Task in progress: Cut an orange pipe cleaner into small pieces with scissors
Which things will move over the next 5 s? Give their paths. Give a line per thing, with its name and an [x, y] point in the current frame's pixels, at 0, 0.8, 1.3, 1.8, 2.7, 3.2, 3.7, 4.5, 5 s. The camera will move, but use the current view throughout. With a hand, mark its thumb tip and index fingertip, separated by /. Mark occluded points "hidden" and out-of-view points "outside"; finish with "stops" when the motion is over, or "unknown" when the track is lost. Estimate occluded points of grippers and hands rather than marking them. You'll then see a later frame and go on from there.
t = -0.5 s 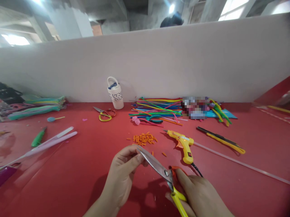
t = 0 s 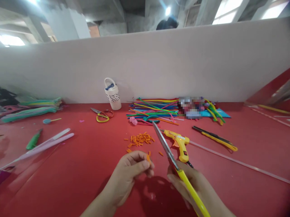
large scissors with yellow and red handles: [177, 168] [176, 168] [171, 175] [164, 175] [164, 175] [164, 174] [181, 156] [168, 171] [163, 172]
short orange pipe cleaner piece: [148, 158] [163, 179] [158, 171] [136, 148] [136, 148] [135, 148] [163, 176] [143, 152] [136, 147]
left hand: [151, 163]/[150, 164] [172, 188]/[169, 189] [158, 175]/[158, 176] [139, 152]/[138, 155] [139, 152]/[139, 156] [139, 151]/[139, 154] [165, 177]/[166, 184] [144, 155]/[143, 158] [139, 150]/[138, 153]
right hand: [165, 172]/[174, 182] [161, 176]/[168, 182] [163, 182]/[176, 186] [162, 185]/[170, 183] [162, 184]/[169, 180] [164, 184]/[170, 181] [167, 170]/[167, 176] [163, 184]/[176, 181] [160, 184]/[170, 181]

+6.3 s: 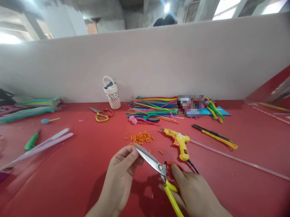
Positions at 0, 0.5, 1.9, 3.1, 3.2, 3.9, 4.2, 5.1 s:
large scissors with yellow and red handles: [163, 172] [169, 170] [164, 171] [163, 173] [163, 173] [172, 167] [182, 159] [182, 160]
short orange pipe cleaner piece: [135, 146] [140, 150] [135, 147] [134, 147] [134, 147] [164, 178] [162, 171] [164, 175]
left hand: [138, 150]/[139, 152] [143, 152]/[142, 154] [138, 151]/[137, 153] [136, 151]/[136, 155] [136, 150]/[136, 155] [167, 182]/[165, 184] [164, 175]/[160, 176] [164, 179]/[163, 180]
right hand: [163, 180]/[170, 177] [165, 176]/[177, 183] [161, 182]/[171, 181] [165, 180]/[168, 176] [167, 181]/[169, 178] [165, 176]/[171, 179] [170, 169]/[176, 177] [169, 170]/[174, 175]

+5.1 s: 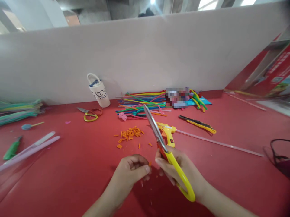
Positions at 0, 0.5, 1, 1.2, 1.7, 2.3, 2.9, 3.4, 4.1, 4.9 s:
large scissors with yellow and red handles: [165, 149] [172, 135] [165, 139] [165, 139] [153, 147] [154, 157] [153, 147] [153, 157] [152, 163] [152, 163]
short orange pipe cleaner piece: [150, 165] [149, 155] [149, 149] stops
short orange pipe cleaner piece: [139, 146] [139, 146] [139, 146] [141, 146] [144, 154] [150, 170] [147, 160] [127, 147] [119, 147] [117, 147]
left hand: [151, 168]/[150, 170] [144, 147]/[148, 151] [135, 146]/[140, 147] [137, 147]/[141, 151] [134, 150]/[136, 153] [151, 168]/[151, 167] [149, 158]/[145, 159] [131, 149]/[130, 150] [125, 149]/[124, 150] [125, 148]/[125, 152]
right hand: [154, 159]/[159, 164] [164, 143]/[169, 147] [159, 146]/[166, 150] [158, 147]/[165, 150] [152, 152]/[158, 157] [145, 165]/[155, 164] [147, 156]/[162, 157] [150, 169]/[159, 165] [150, 175]/[157, 166] [151, 173]/[158, 169]

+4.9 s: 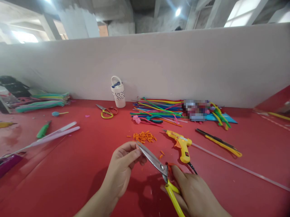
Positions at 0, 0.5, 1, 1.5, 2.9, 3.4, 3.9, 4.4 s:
large scissors with yellow and red handles: [165, 171] [165, 171] [177, 159] [175, 171] [165, 170] stops
short orange pipe cleaner piece: [138, 146] [137, 145] [168, 179] [166, 182] [139, 143] [138, 146] [138, 145] [137, 144]
left hand: [142, 149]/[142, 153] [141, 148]/[141, 151] [172, 185]/[169, 187] [167, 187]/[167, 189] [142, 148]/[142, 149] [142, 149]/[144, 150] [142, 148]/[143, 151] [142, 146]/[142, 147]
right hand: [163, 181]/[170, 179] [167, 179]/[171, 178] [165, 170]/[170, 179] [166, 180]/[172, 184] [163, 180]/[171, 180] [163, 180]/[171, 179] [162, 182]/[171, 182] [169, 179]/[173, 180]

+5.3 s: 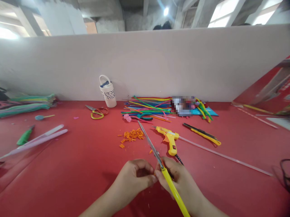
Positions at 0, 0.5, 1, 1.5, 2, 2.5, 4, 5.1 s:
large scissors with yellow and red handles: [162, 166] [160, 164] [159, 166] [154, 162] [152, 165] [152, 165] [163, 165] [162, 164]
short orange pipe cleaner piece: [155, 175] [155, 176] [155, 175] [131, 146] [125, 143] [125, 143] [154, 175] [153, 171]
left hand: [156, 178]/[155, 178] [144, 164]/[141, 177] [155, 178]/[154, 181] [134, 150]/[132, 151] [128, 147]/[125, 150] [129, 146]/[127, 149] [155, 180]/[153, 178] [152, 175]/[153, 179]
right hand: [157, 174]/[161, 177] [158, 176]/[163, 178] [155, 174]/[162, 176] [151, 174]/[161, 173] [150, 174]/[157, 169] [152, 172]/[158, 170] [153, 172]/[158, 175] [155, 170]/[160, 173]

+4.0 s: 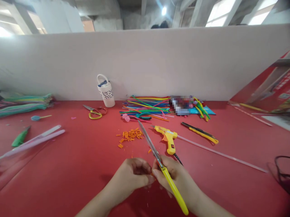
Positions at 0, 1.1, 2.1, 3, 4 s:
large scissors with yellow and red handles: [162, 165] [161, 163] [164, 166] [152, 165] [151, 166]
short orange pipe cleaner piece: [153, 175] [152, 171] [153, 172] [125, 143] [123, 144]
left hand: [154, 179]/[152, 177] [151, 174]/[151, 178] [152, 174]/[151, 175] [128, 146]/[128, 148] [125, 148]/[125, 152]

